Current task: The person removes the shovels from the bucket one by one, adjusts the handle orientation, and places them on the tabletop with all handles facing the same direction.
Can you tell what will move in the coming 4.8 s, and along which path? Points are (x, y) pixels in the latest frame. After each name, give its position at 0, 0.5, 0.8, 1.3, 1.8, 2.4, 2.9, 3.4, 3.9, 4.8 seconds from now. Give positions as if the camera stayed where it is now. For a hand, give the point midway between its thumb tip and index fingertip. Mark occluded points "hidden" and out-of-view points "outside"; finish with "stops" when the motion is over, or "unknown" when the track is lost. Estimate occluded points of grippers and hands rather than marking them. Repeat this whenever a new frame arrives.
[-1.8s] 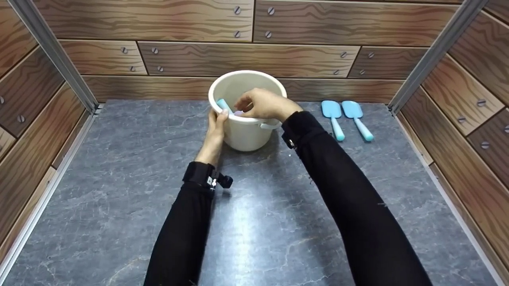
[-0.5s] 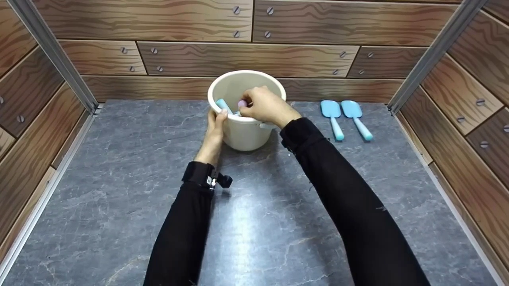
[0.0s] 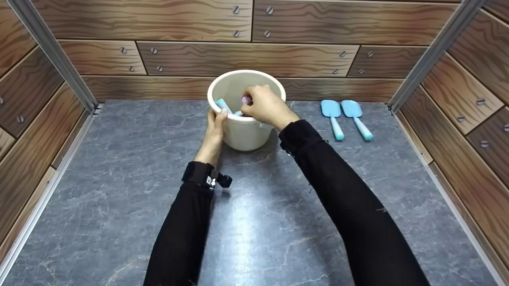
purple shovel with pink handle: (246, 102) (246, 103) (248, 103) (250, 102) (253, 100) (257, 93) (260, 86) (268, 75) (286, 59) (308, 62)
right hand: (254, 111) (252, 106) (253, 99) (257, 90) (263, 83) (268, 73) (274, 67) (284, 57) (304, 40) (327, 45)

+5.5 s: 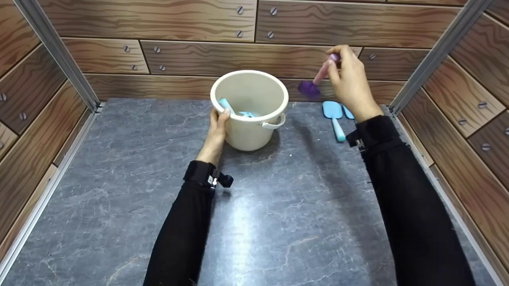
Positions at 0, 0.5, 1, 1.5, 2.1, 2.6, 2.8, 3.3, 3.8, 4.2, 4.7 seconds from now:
purple shovel with pink handle: (318, 78) (316, 87) (317, 95) (318, 99) (318, 102) (315, 104) (313, 105) (313, 109) stops
right hand: (334, 63) (334, 73) (334, 82) (335, 90) (334, 97) (332, 103) (329, 106) (325, 119) (322, 130) (323, 139) (318, 125)

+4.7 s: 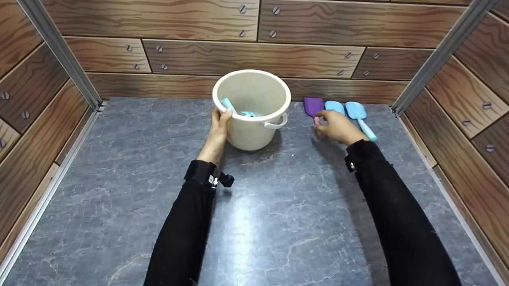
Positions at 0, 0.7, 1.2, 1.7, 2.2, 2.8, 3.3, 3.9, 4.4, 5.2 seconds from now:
right hand: (320, 125) (311, 99) (296, 88) (280, 90) (264, 103) (259, 121) (262, 121) (262, 120) (261, 119) (261, 104)

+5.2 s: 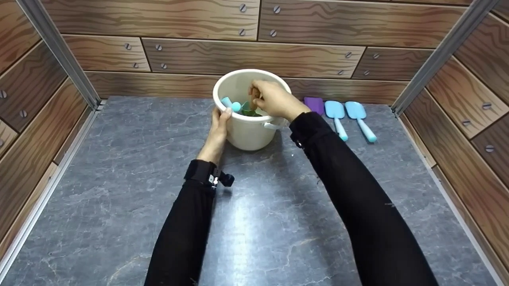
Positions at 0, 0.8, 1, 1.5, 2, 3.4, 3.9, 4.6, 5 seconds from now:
green shovel with wooden handle: (252, 106) (254, 99) (256, 97) (259, 90) (265, 81) (289, 67) (302, 67) (308, 75) (309, 81)
right hand: (261, 104) (262, 96) (265, 93) (271, 84) (280, 74) (306, 65) (318, 67) (323, 73) (322, 81)

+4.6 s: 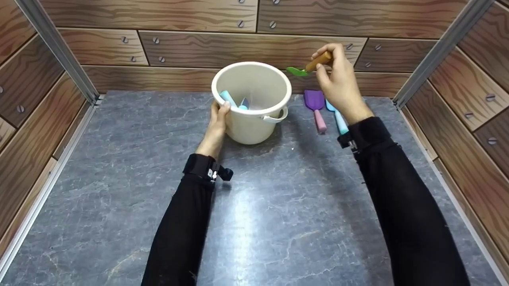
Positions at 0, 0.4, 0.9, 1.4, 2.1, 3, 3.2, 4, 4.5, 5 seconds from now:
green shovel with wooden handle: (309, 68) (307, 74) (307, 83) (307, 91) (303, 99) (299, 103) (297, 105) (295, 108) (294, 110) (300, 111)
right hand: (323, 65) (323, 73) (323, 82) (321, 89) (315, 99) (309, 108) (306, 115) (303, 130) (303, 134) (301, 106)

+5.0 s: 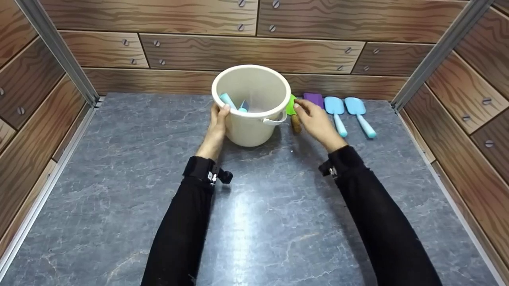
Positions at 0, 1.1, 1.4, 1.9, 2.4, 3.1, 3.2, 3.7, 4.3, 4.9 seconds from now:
white plastic bucket: (251, 106) (256, 108) (261, 109) stops

